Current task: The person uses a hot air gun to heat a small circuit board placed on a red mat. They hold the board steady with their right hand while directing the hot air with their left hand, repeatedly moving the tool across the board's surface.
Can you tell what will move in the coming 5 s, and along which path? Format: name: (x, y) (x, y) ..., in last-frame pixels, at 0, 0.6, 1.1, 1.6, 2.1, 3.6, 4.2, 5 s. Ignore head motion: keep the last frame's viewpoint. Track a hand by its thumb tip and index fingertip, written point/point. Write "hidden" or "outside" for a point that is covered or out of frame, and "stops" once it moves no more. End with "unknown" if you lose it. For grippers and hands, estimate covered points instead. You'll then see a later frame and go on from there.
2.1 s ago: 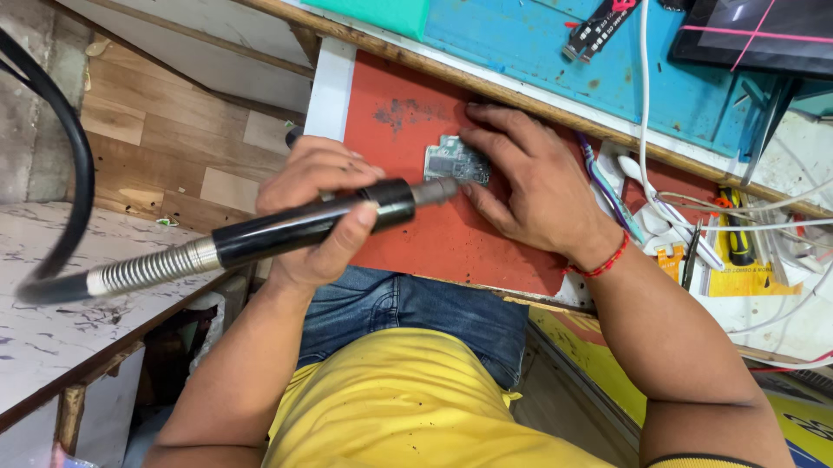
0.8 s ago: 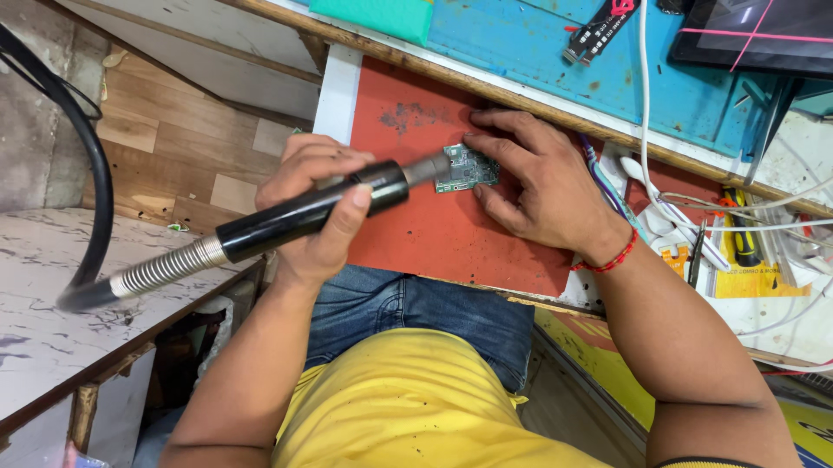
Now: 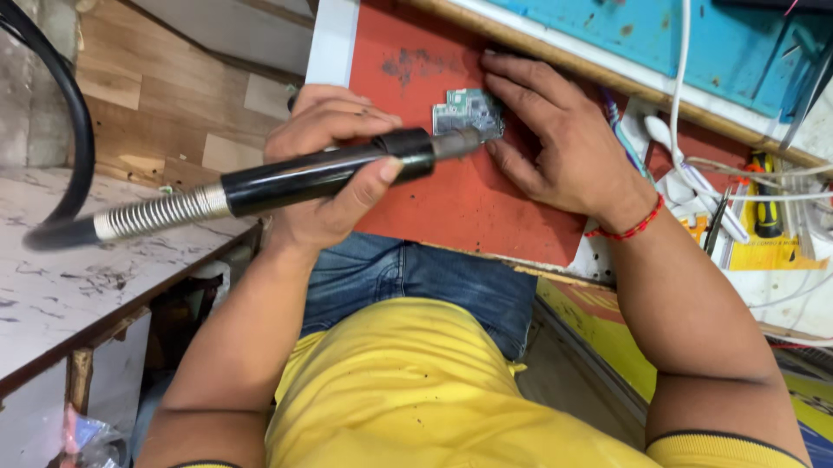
black hot air gun: (294, 179) (292, 176) (291, 171) (303, 180) (308, 188) (302, 187) (286, 194) (299, 184)
small green circuit board: (469, 116) (469, 121) (471, 123) (463, 127) (462, 122) (465, 124) (468, 135) (465, 128)
left hand: (391, 158)/(376, 120) (388, 157)/(374, 124) (382, 145)/(371, 118) (396, 161)/(386, 127) (405, 178)/(391, 143) (392, 174)/(383, 144) (367, 157)/(359, 126) (392, 164)/(378, 128)

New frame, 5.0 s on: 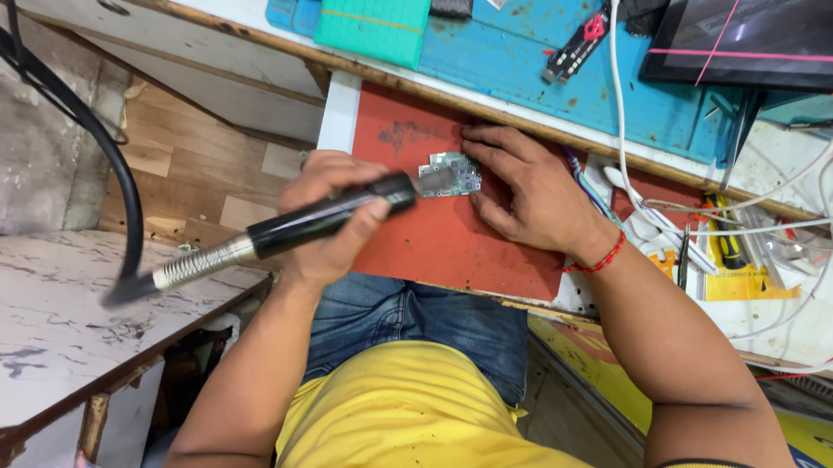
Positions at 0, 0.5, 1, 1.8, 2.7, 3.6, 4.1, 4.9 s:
left hand: (386, 205)/(375, 177) (392, 217)/(384, 190) (386, 215)/(379, 188) (368, 180)/(352, 159) (385, 199)/(373, 175) (379, 199)/(370, 177) (393, 215)/(385, 189) (374, 183)/(361, 162)

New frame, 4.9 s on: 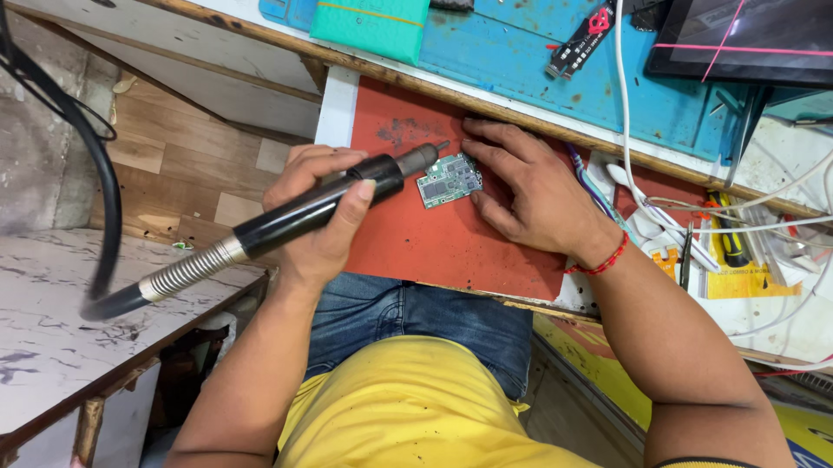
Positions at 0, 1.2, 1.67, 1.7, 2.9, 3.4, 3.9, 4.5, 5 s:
black hot air gun: (294, 216) (285, 220) (290, 217) (301, 223) (270, 232) (276, 239) (277, 236) (297, 235) (306, 238)
left hand: (370, 186)/(356, 164) (362, 189)/(352, 173) (372, 198)/(362, 178) (377, 202)/(366, 182) (357, 212)/(345, 190) (359, 216)/(350, 190) (357, 203)/(342, 183) (385, 227)/(370, 190) (392, 226)/(378, 193)

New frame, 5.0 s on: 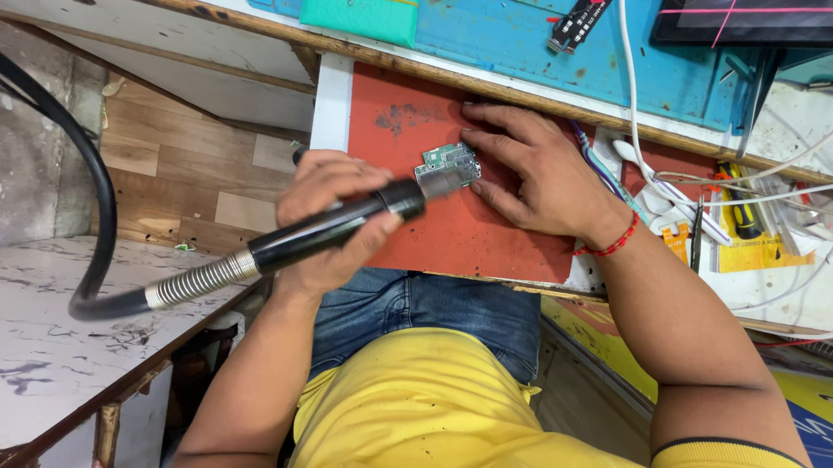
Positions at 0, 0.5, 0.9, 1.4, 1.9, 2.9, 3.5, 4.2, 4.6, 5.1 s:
black hot air gun: (312, 234) (313, 234) (313, 235) (284, 231) (308, 239) (299, 234) (299, 233) (285, 230) (270, 216) (275, 224)
left hand: (399, 218)/(383, 184) (394, 213)/(377, 181) (399, 222)/(383, 185) (368, 198)/(351, 171) (393, 220)/(376, 188) (383, 211)/(369, 181) (385, 221)/(369, 192) (368, 205)/(352, 181) (342, 174)/(328, 154) (350, 197)/(340, 180)

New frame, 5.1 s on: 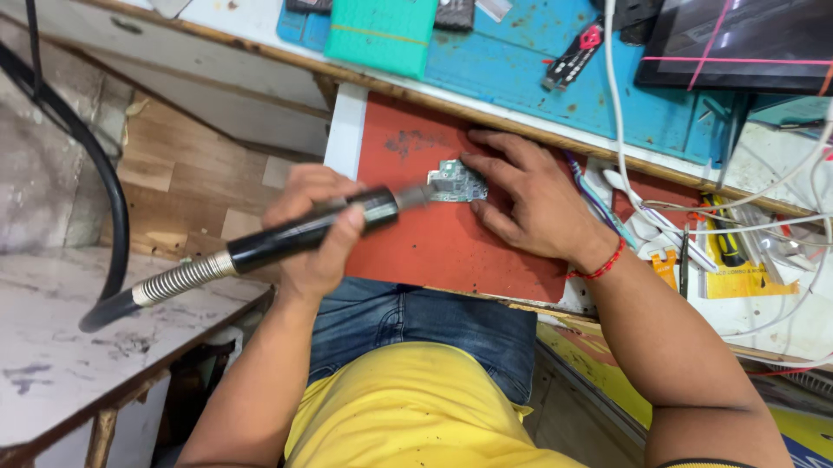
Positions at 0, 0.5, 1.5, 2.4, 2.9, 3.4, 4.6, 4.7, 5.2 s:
black hot air gun: (289, 238) (301, 248) (311, 256) (310, 249) (315, 249) (320, 246) (301, 252) (296, 245) (302, 243)
left hand: (360, 215)/(351, 199) (381, 229)/(366, 205) (393, 239)/(378, 209) (395, 239)/(381, 205) (399, 237)/(383, 205) (397, 235)/(382, 205) (378, 237)/(369, 207) (373, 224)/(362, 198) (376, 212)/(361, 190)

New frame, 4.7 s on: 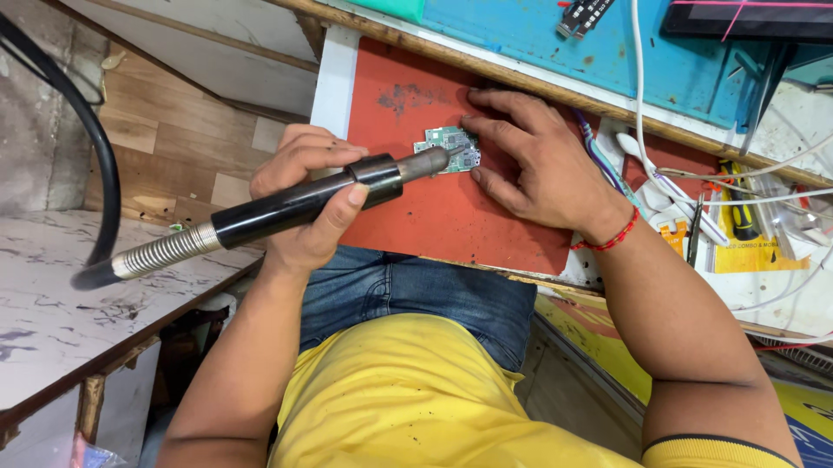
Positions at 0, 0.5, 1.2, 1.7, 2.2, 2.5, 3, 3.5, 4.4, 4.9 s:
black hot air gun: (280, 211) (286, 208) (287, 211) (278, 211) (270, 202) (290, 222) (282, 216) (289, 206) (293, 209) (305, 202)
small green circuit board: (446, 151) (447, 155) (447, 153) (454, 149) (461, 144) (461, 143) (461, 144) (461, 146) (457, 146) (473, 169)
left hand: (365, 189)/(353, 160) (367, 176)/(352, 152) (371, 176)/(352, 150) (359, 168)/(341, 151) (356, 172)/(341, 154) (374, 201)/(361, 176) (364, 187)/(350, 165) (373, 173)/(354, 146) (382, 192)/(366, 159) (348, 198)/(335, 178)
right hand: (482, 176)/(465, 120) (482, 178)/(465, 123) (482, 176)/(466, 122) (485, 174)/(474, 119) (495, 167)/(471, 113) (496, 166)/(470, 111) (495, 168)/(469, 113) (496, 168)/(469, 114) (487, 172)/(471, 116) (489, 189)/(479, 132)

